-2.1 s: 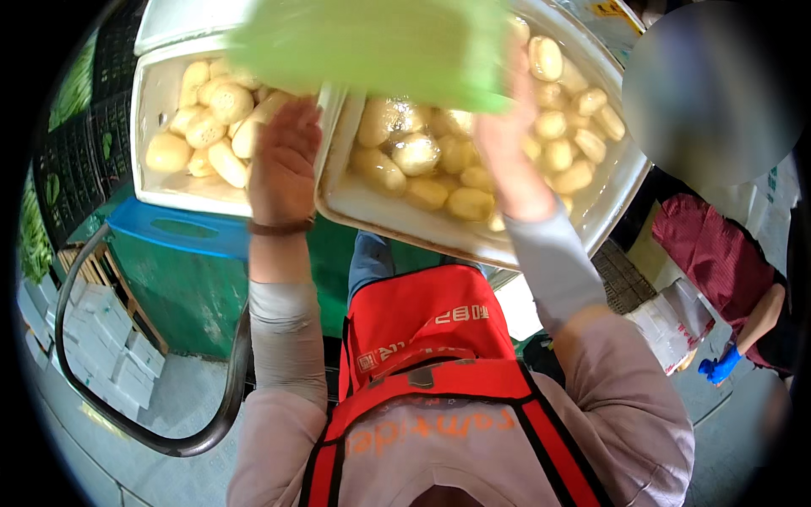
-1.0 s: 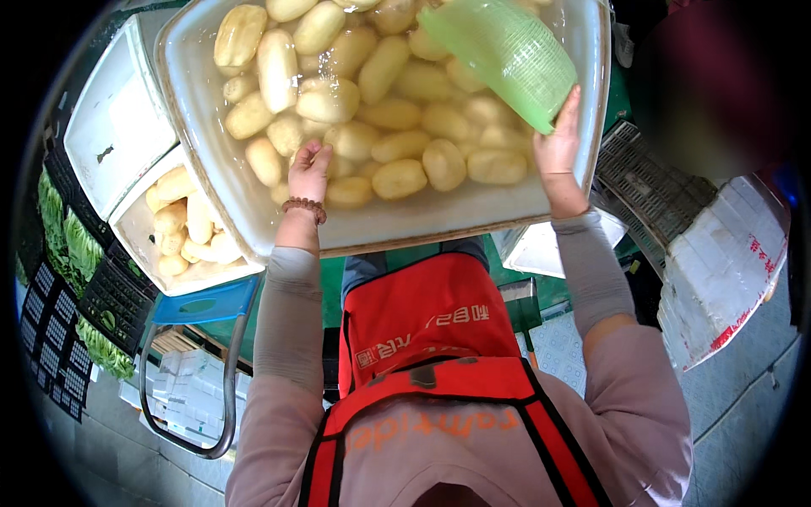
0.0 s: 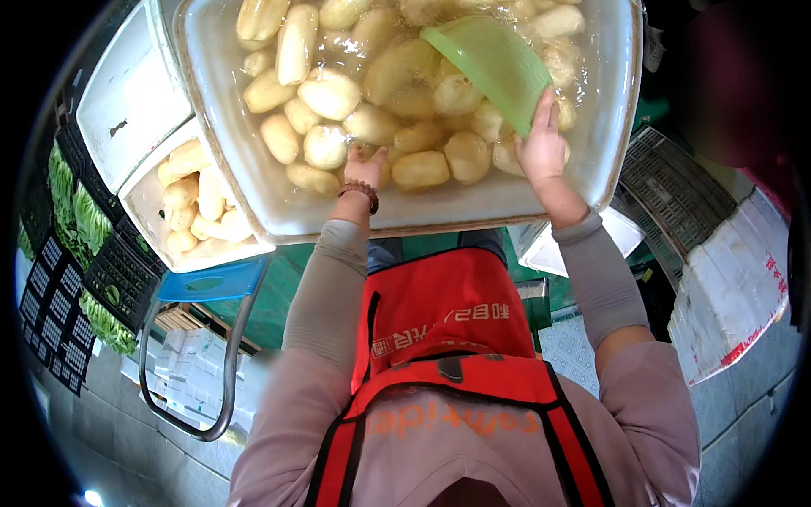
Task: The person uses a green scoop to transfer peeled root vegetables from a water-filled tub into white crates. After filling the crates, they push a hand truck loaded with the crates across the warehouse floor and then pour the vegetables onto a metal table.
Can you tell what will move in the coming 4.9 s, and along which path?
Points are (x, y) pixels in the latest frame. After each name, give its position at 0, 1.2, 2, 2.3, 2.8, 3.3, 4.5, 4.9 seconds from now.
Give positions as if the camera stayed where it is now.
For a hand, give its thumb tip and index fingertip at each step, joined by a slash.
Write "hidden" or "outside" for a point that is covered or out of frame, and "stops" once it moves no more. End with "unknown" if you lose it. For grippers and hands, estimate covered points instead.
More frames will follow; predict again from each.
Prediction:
green plastic colander scoop: (492, 66) (450, 47) (465, 55) (412, 75) (156, 168) (132, 279) (584, 21) (536, 15)
batch of peeled lotus roots: hidden (441, 71) (432, 72) (395, 79) (155, 174) (140, 272) hidden hidden
left hand: (384, 149)/(359, 146) (400, 87)/(377, 104) (434, 97)/(379, 61) (373, 149)/(321, 117) (301, 246)/(271, 232) (315, 272)/(304, 256) (334, 216)/(321, 197) (373, 182)/(350, 153)
right hand: (517, 131)/(552, 88) (504, 90)/(512, 40) (532, 85)/(528, 80) (480, 124)/(477, 116) (200, 164)/(188, 133) (100, 265)/(100, 243) (630, 84)/(651, 53) (623, 45)/(599, 4)

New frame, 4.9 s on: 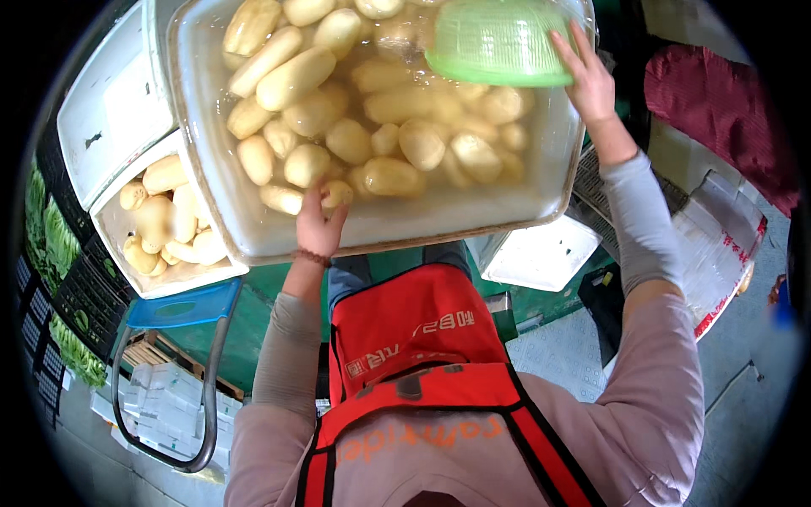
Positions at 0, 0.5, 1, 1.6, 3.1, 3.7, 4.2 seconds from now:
green plastic colander scoop: (499, 43) (495, 49) (507, 72) (511, 93) (501, 98) (490, 95) (489, 93)
left hand: (347, 201)/(325, 174) (460, 66)/(464, 9) (458, 51)/(483, 16) (464, 96)/(490, 56) (438, 191)/(414, 173) (484, 175)/(454, 121) (409, 186)/(392, 144)
right hand: (575, 66)/(556, 31) (556, 77)/(542, 39) (542, 105)/(551, 66) (543, 142)/(554, 102) (539, 131)/(550, 92) (530, 128)/(540, 94) (529, 124)/(529, 100)

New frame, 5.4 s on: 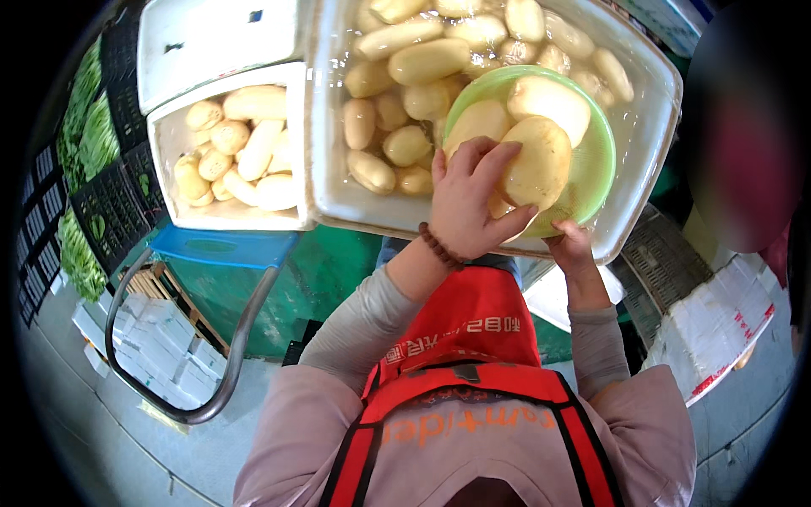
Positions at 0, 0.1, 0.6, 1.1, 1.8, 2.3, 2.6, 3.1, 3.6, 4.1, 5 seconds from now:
green plastic colander scoop: (532, 152) (508, 131) (290, 11) outside outside (607, 55) (614, 131) (571, 143) (536, 146) (521, 149) (541, 134)
batch of peeled lotus roots: (520, 142) (489, 125) (249, 37) (243, 18) (253, 24) stops
left hand: (530, 212)/(515, 147) (493, 208)/(467, 134) (323, 291)/(299, 273) (373, 382)/(371, 381) (370, 356)/(367, 351) (348, 296)/(343, 287) (361, 251)/(355, 236) (456, 159)/(441, 124) (499, 126)/(542, 106) (479, 127)/(526, 109) (405, 155)/(356, 139)
right hand: (556, 219)/(550, 196) (542, 205)/(535, 183) (340, 24)/(347, 25) outside outside (650, 121)/(672, 103) (628, 179)/(659, 160) (567, 197)/(605, 182) (549, 196)/(571, 169) (529, 200)/(558, 172) (554, 190)/(589, 159)

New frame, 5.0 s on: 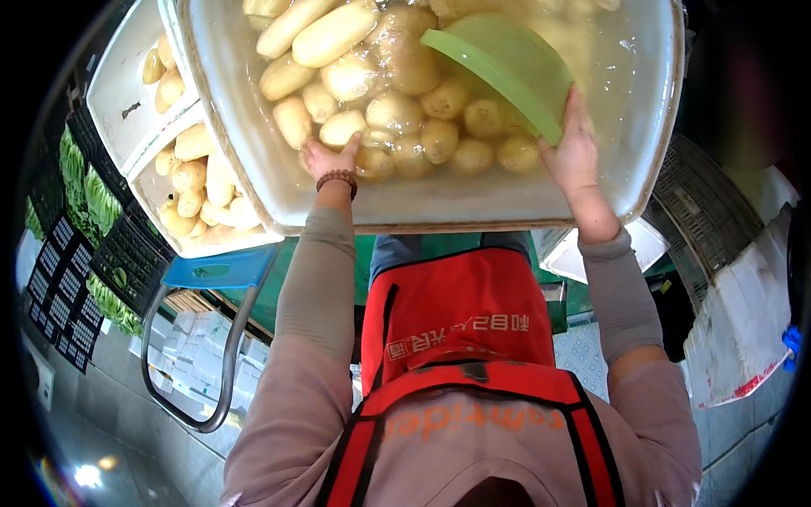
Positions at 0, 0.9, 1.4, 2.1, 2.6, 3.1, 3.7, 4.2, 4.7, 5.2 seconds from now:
green plastic colander scoop: (507, 70) (509, 81) (519, 86) (513, 82) (507, 86) (504, 84) (511, 87) (513, 98) (459, 54) (148, 43)
batch of peeled lotus roots: hidden hidden (470, 117) (481, 111) (475, 101) (468, 103) (475, 106) (480, 106) (455, 55) (149, 48)
left hand: (361, 136)/(308, 134) (417, 123)/(371, 123) (434, 149)/(395, 138) (497, 157)/(450, 130) (483, 155)/(439, 121) (422, 123)/(416, 103) (437, 131)/(429, 104) (482, 112)/(437, 84) (337, 207)/(302, 171) (313, 318)/(311, 310)
right hand: (544, 137)/(579, 89) (530, 153)/(569, 111) (551, 150)/(582, 112) (549, 142)/(568, 100) (536, 147)/(561, 111) (524, 143)/(560, 110) (533, 150)/(553, 119) (550, 161)/(542, 155) (527, 152)/(514, 141) (178, 39)/(186, 22)

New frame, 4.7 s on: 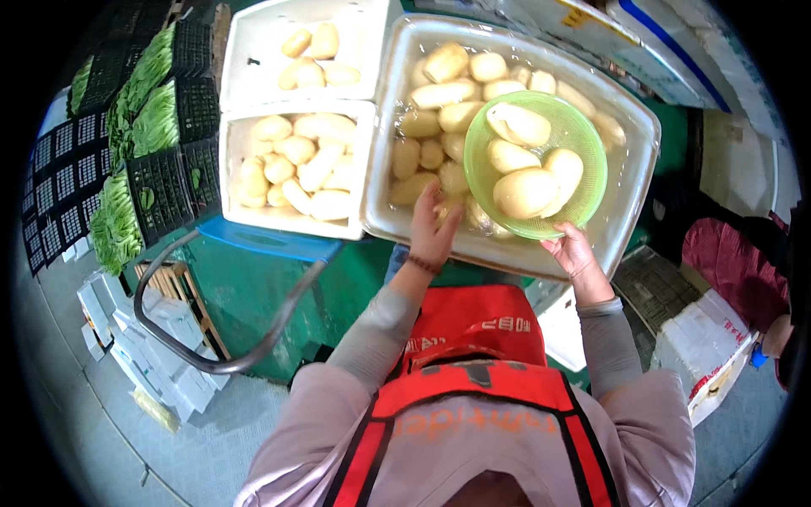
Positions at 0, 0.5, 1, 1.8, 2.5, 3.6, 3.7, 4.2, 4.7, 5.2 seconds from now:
green plastic colander scoop: (535, 165) (368, 36) (301, 48) (611, 179) (570, 191) (568, 215) (568, 216) (558, 213) (552, 218) (551, 219)
batch of peeled lotus roots: (532, 165) (364, 40) (309, 73) hidden hidden hidden hidden hidden hidden hidden
batch of peeled lotus roots: hidden hidden hidden hidden hidden (539, 225) (539, 225) (533, 223) (521, 217) (540, 219)
left hand: (459, 219)/(437, 191) (328, 330)/(324, 324) (350, 352)/(351, 350) (342, 325)/(340, 320) (417, 259)/(415, 251) (448, 209)/(428, 212) (461, 217)/(437, 205) (499, 241)/(481, 217) (506, 212)/(484, 203) (541, 256)/(527, 212)
right hand: (555, 225)/(547, 219) (401, 58)/(405, 50) (342, 43)/(326, 21) (624, 221)/(649, 210) (592, 231)/(592, 199) (573, 255)/(597, 232) (572, 255)/(596, 232) (563, 255)/(586, 233) (560, 254)/(563, 246) (561, 257)/(562, 251)

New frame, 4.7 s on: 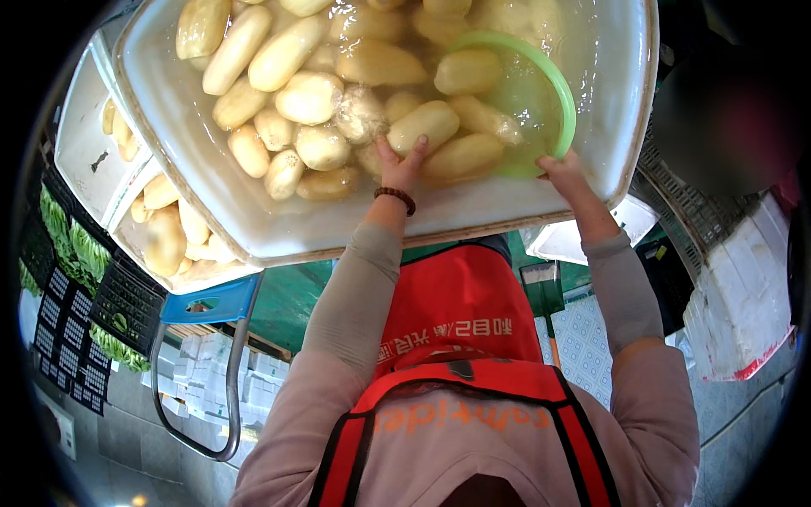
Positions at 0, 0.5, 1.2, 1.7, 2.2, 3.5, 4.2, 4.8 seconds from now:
green plastic colander scoop: (509, 104) (510, 104) (403, 114) (92, 125) (96, 168) (546, 62) (459, 93) (462, 85)
batch of peeled lotus roots: (459, 119) (485, 117) (369, 129) (109, 113) (127, 137) hidden hidden hidden
left hand: (422, 134)/(393, 127) (493, 199)/(447, 129) (338, 231)/(255, 179) (286, 309)/(256, 294) (321, 310)/(309, 297) (315, 206)/(307, 192) (336, 177)/(319, 161) (387, 127)/(337, 116)
right hand: (537, 157)/(541, 140) (542, 159)/(542, 145) (477, 193)/(468, 163) (106, 114)/(97, 81) (85, 142)/(64, 152) (577, 142)/(615, 120) (472, 158)/(514, 125) (470, 153)/(514, 117)

